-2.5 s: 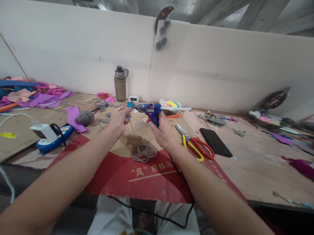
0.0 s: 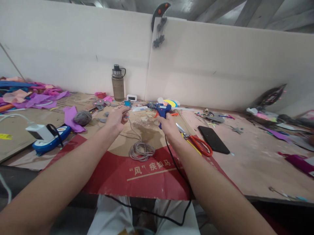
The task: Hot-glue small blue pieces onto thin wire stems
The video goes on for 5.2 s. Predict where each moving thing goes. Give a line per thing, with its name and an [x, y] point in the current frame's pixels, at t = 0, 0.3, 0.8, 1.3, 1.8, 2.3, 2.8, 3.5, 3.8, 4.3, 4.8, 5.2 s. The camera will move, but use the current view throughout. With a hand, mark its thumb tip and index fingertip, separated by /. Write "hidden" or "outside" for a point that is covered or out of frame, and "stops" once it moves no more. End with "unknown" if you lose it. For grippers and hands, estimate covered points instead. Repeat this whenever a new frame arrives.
blue hot glue gun: [161, 110] [156, 123] hidden hidden hidden hidden hidden hidden hidden hidden hidden hidden
small blue star on a thin grey strand: [128, 103] [134, 105] [140, 108] [142, 109] [142, 111] [144, 114] [142, 120] [143, 117] [143, 117] [146, 118] [145, 122] [143, 120]
left hand: [131, 108]/[127, 108] [136, 109]/[132, 108] [141, 111]/[138, 110] [144, 113]/[140, 112] [143, 115]/[141, 112] [146, 118]/[144, 118] [143, 123]/[144, 122] [142, 118]/[140, 120] [143, 118]/[142, 119] [146, 119]/[145, 120] [146, 122]/[144, 124] [143, 117]/[142, 118]
right hand: [156, 117]/[155, 115] [158, 119]/[161, 122] [144, 115]/[146, 112] [147, 112]/[147, 115] [146, 113]/[146, 117] [148, 117]/[149, 120] [147, 123]/[146, 124] [148, 118]/[147, 120] [147, 116]/[147, 119] [149, 118]/[149, 121] [148, 121]/[147, 123] [148, 119]/[147, 119]

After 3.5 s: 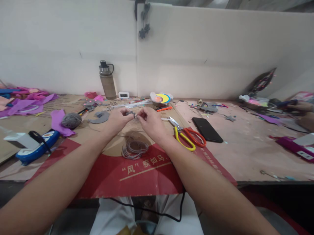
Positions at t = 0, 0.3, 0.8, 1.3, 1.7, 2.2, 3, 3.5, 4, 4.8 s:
small blue star on a thin grey strand: [133, 115] [134, 115] [136, 116] [137, 120] [134, 118] [136, 116] [139, 119] [134, 117] [135, 114] [138, 115]
left hand: [133, 116]/[131, 118] [133, 116]/[133, 117] [136, 117]/[136, 118] [138, 120]/[136, 122] [133, 115]/[133, 116] [135, 113]/[133, 115] [139, 118]/[140, 119] [134, 113]/[133, 116] [135, 111]/[132, 113] [138, 112]/[135, 116]

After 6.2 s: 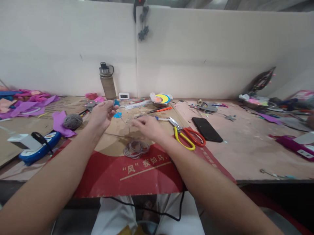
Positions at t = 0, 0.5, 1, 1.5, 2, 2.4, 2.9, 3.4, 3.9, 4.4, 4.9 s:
blue hot glue gun: [156, 119] [151, 115] [142, 105] [138, 106] [138, 106] [138, 106] [138, 106] [138, 105] [143, 105] [140, 106] [150, 111]
small blue star on a thin grey strand: [117, 103] [118, 105] [118, 106] [120, 107] stops
left hand: [115, 102]/[113, 103] [116, 102]/[114, 105] [117, 104]/[114, 106] [119, 104]/[117, 106] [120, 104]/[118, 107] [120, 104]/[117, 107] [119, 104]/[117, 107] [120, 105]/[117, 108] [119, 105]/[115, 108] [121, 106]/[118, 108] [120, 105]/[118, 107]
right hand: [134, 121]/[137, 128] [150, 121]/[151, 123] [141, 115]/[139, 108] [138, 117]/[137, 108] [138, 117]/[137, 108] [138, 117]/[137, 107] [139, 117]/[138, 108] [139, 118]/[137, 107] [140, 117]/[141, 106] [140, 117]/[138, 108] [148, 117]/[147, 119]

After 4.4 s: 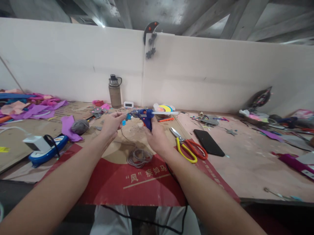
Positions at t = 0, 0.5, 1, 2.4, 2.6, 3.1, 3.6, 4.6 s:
blue hot glue gun: [146, 116] [154, 120] [158, 129] stops
small blue star on a thin grey strand: [129, 117] [128, 115] [136, 119] [139, 124] [139, 124] [140, 127] [140, 128] [139, 124]
left hand: [128, 114]/[125, 116] [127, 114]/[125, 115] [133, 118]/[134, 118] [138, 123]/[136, 123] [138, 123]/[137, 123] [140, 124]/[138, 126] [140, 126]/[140, 128] [140, 123]/[137, 124]
right hand: [145, 126]/[144, 117] [152, 126]/[151, 128] [138, 120]/[142, 119] [142, 121]/[142, 123] [141, 122]/[140, 123] [144, 124]/[144, 126] [143, 125]/[142, 127] [143, 122]/[144, 125]

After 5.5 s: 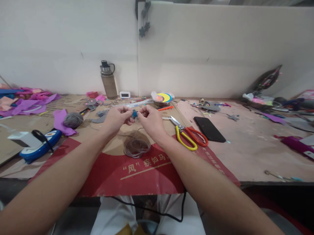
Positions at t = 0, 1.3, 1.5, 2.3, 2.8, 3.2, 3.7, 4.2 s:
small blue star on a thin grey strand: [134, 114] [136, 114] [137, 115] [122, 106] [117, 104] [128, 108] [137, 112] [135, 113]
left hand: [135, 111]/[133, 113] [138, 112]/[134, 115] [138, 114]/[136, 114] [122, 105]/[119, 105] [116, 103]/[114, 105] [128, 107]/[126, 109] [136, 112]/[135, 112] [134, 111]/[132, 112]
right hand: [139, 113]/[139, 115] [140, 114]/[140, 116] [140, 114]/[140, 116] [131, 123]/[129, 129] [148, 125]/[155, 122] [135, 115]/[139, 109] [139, 112]/[139, 116] [138, 112]/[137, 114]

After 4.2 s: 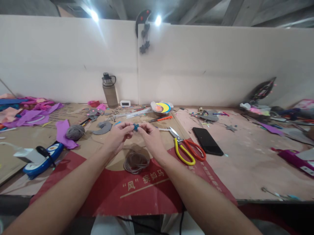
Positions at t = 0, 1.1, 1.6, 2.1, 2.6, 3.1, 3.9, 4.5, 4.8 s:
left hand: [135, 126]/[133, 127] [131, 123]/[128, 125] [134, 125]/[132, 126] [134, 125]/[135, 129] [138, 131]/[138, 131] [137, 129]/[136, 130] [136, 126]/[136, 132] [133, 127]/[131, 127] [135, 127]/[131, 126]
right hand: [138, 127]/[137, 129] [131, 126]/[132, 128] [136, 125]/[136, 127] [142, 124]/[140, 126] [140, 129]/[138, 130] [138, 130]/[136, 132] [137, 131]/[135, 134] [139, 130]/[136, 130] [139, 129]/[137, 129]

